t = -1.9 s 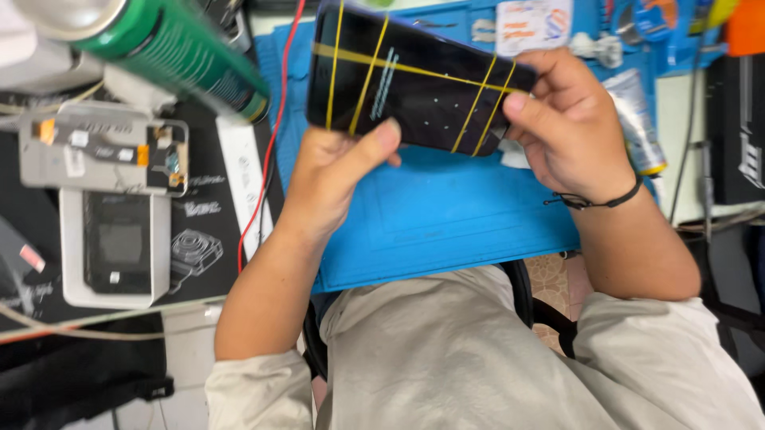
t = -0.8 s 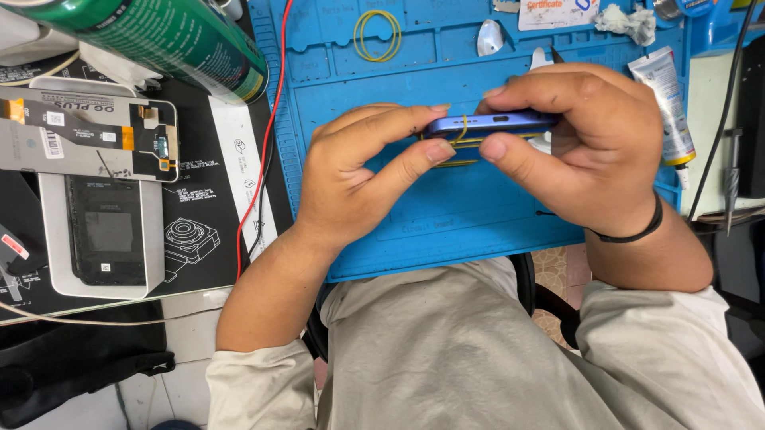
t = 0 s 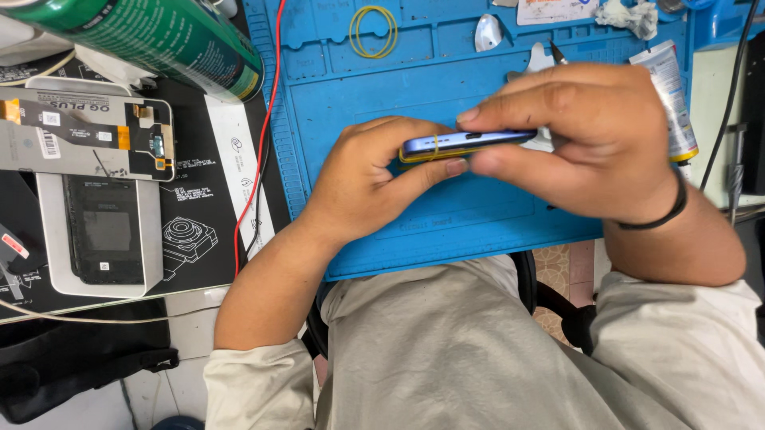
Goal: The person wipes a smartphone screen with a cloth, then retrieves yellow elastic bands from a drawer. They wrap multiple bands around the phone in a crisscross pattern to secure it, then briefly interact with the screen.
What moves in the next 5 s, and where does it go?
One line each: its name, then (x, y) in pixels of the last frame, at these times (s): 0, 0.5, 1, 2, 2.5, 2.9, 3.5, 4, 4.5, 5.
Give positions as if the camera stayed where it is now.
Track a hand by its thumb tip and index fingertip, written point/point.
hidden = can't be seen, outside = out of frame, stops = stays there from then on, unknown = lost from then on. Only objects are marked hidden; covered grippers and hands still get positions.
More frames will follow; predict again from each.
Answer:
blue smartphone with yellow bands: (466, 145) (296, 81) (351, 87) (360, 87) (350, 73) (332, 65) (446, 140) (457, 143) (452, 125) (480, 79)
yellow rubber band: (374, 32) hidden hidden (405, 64) (400, 62) (375, 60) (488, 133) (499, 138) (484, 131) (456, 76)
left hand: (460, 173)/(449, 131) (315, 91)/(294, 60) (371, 107)/(360, 75) (372, 115)/(359, 79) (365, 94)/(350, 63) (318, 68)/(302, 43) (444, 170)/(437, 136) (430, 165)/(425, 122) (416, 133)/(411, 80) (422, 148)/(405, 74)
right hand: (487, 146)/(498, 114) (399, 39)/(389, 36) outside (416, 148)/(392, 106) (436, 106)/(420, 87) (487, 90)/(476, 72) (472, 148)/(496, 103) (483, 163)/(508, 123) (484, 136)/(502, 98) (613, 29)/(597, 33)

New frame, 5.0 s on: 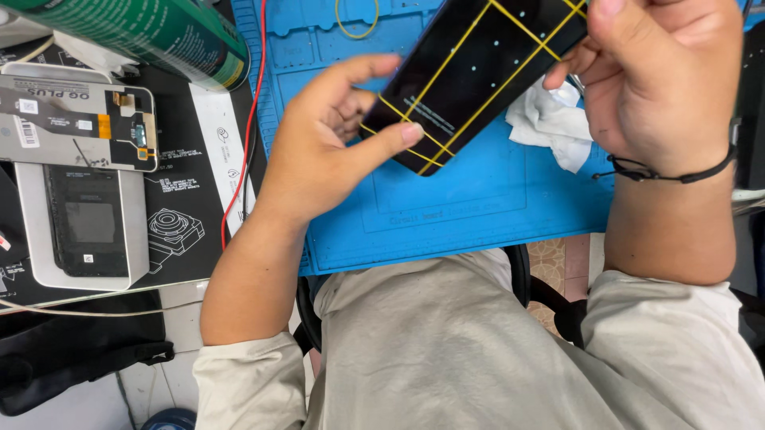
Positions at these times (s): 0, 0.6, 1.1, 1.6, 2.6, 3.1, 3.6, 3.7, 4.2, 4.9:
blue smartphone with yellow bands: (472, 66) (366, 67) (334, 97) (380, 119) (387, 121) (358, 103) (310, 84) (309, 83) (310, 80) (371, 56)
yellow rubber band: (448, 62) (346, 95) (308, 121) (350, 125) (360, 125) (330, 110) (283, 97) (284, 96) (290, 102) hidden
yellow rubber band: (356, 14) hidden hidden hidden hidden hidden hidden hidden (443, 80) hidden
left hand: (414, 137)/(396, 62) (406, 138)/(359, 28) (271, 79)/(395, 83) (301, 101)/(415, 92) (291, 91)/(418, 92) (233, 60)/(401, 72) (182, 55)/(353, 49) (185, 50)/(348, 45) (256, 43)/(343, 29) (317, 49)/(370, 39)
right hand: (609, 10)/(593, 15) (447, 152)/(424, 105) (437, 221)/(413, 196) (425, 36)/(426, 15) (362, 36)/(360, 19) (426, 22)/(432, 14) unknown

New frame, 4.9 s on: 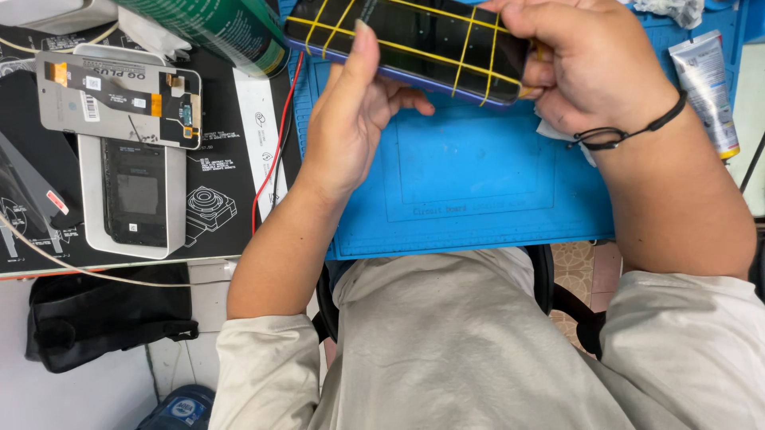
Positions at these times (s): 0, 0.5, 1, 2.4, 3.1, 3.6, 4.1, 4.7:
blue smartphone with yellow bands: (409, 48) (422, 51) (423, 63) (457, 156) (462, 141) (461, 130) (457, 127) (420, 108)
left hand: (357, 37)/(409, 31) (419, 93)/(367, 32) (427, 107)/(344, 11) (391, 171)/(403, 142) (436, 161)/(401, 53) (433, 153)/(380, 22) (434, 149)/(377, 15) (411, 134)/(306, 0)
right hand: (515, 13)/(494, 13) (512, 22)/(491, 28) (508, 31)/(477, 50) (582, 185)/(585, 125) (527, 260)/(548, 205) (513, 250)/(556, 199) (527, 232)/(569, 191) (521, 117)/(493, 122)

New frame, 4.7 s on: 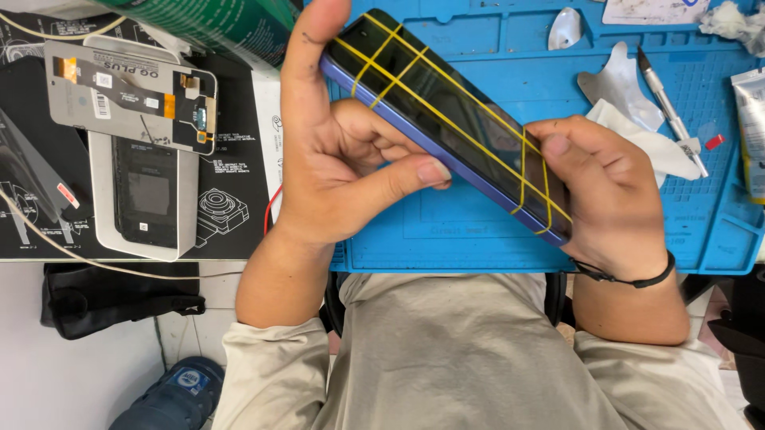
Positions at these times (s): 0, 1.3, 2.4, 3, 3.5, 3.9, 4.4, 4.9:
blue smartphone with yellow bands: (445, 125) (461, 116) (508, 173) (498, 130) (498, 92) (441, 58) (378, 44) (412, 4)
yellow rubber band: hidden hidden hidden (733, 85) (534, 96) (443, 160) (487, 140) (460, 134)
left hand: (433, 163)/(323, 2) (438, 175)/(345, 8) (470, 226)/(521, 186) (451, 184)/(499, 157) (442, 201)/(490, 93) (433, 130)/(432, 18) (370, 103)/(437, 61) (427, 75)/outside
right hand: (557, 138)/(524, 139) (565, 158)/(565, 132) (634, 108)/(631, 78) (740, 99)/outside (541, 160)/(587, 4) (477, 249)/(487, 211) (619, 237)/(595, 210) (397, 177)/(445, 41)

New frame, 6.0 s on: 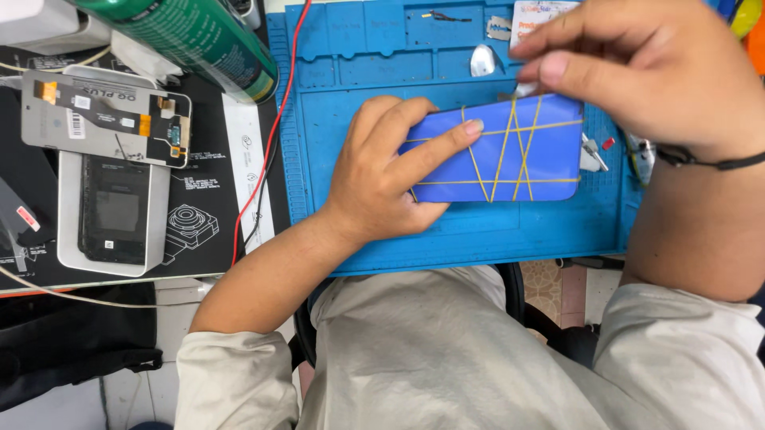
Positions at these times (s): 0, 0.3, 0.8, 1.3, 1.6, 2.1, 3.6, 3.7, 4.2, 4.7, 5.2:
blue smartphone with yellow bands: (490, 152) (490, 150) (489, 165) (460, 90) (456, 77) (449, 89) (446, 99) (446, 97) (439, 98) (454, 107) (445, 92)
yellow rubber band: (490, 161) (490, 160) (490, 173) (454, 91) (449, 78) (441, 107) (439, 122) (438, 121) (440, 115) (446, 108) (447, 95)
left hand: (450, 176)/(477, 128) (451, 175)/(481, 131) (457, 189)/(488, 143) (435, 130)/(462, 118) (409, 92)/(414, 85) (413, 119)/(406, 95) (409, 133)/(409, 107) (408, 136)/(405, 115) (409, 126)/(408, 101) (391, 96)/(420, 60) (376, 98)/(344, 29)
right hand: (542, 70)/(523, 47) (531, 128)/(524, 98) (484, 146)/(512, 88) (481, 110)/(466, 60) (479, 100)/(476, 59) (470, 128)/(464, 110) (472, 124)/(480, 100) (469, 128)/(477, 106) (473, 123)/(472, 101) (490, 120)/(485, 78) (501, 125)/(474, 104)

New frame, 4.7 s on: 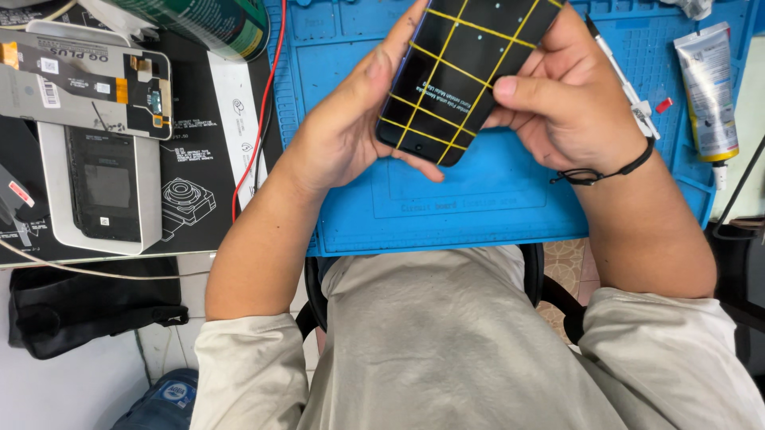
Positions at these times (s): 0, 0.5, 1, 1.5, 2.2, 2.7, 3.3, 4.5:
blue smartphone with yellow bands: (464, 66) (453, 47) (407, 65) (382, 98) (389, 98) (393, 97) (394, 94) (388, 92)
yellow rubber band: (454, 67) (455, 50) (412, 57) (383, 93) (391, 98) stops
left hand: (382, 56)/(425, 4) (366, 58)/outside (353, 60)/outside (285, 35)/(395, 48) (296, 44)/(399, 54) (314, 61)/(398, 59) (314, 44)/(406, 49) (294, 35)/(395, 43)
right hand: (508, 82)/(506, 26) (522, 88)/(490, 60) (441, 156)/(420, 108) (424, 175)/(400, 136) (417, 171)/(405, 119) (391, 174)/(413, 103) (392, 171)/(416, 103) (410, 173)/(403, 95)

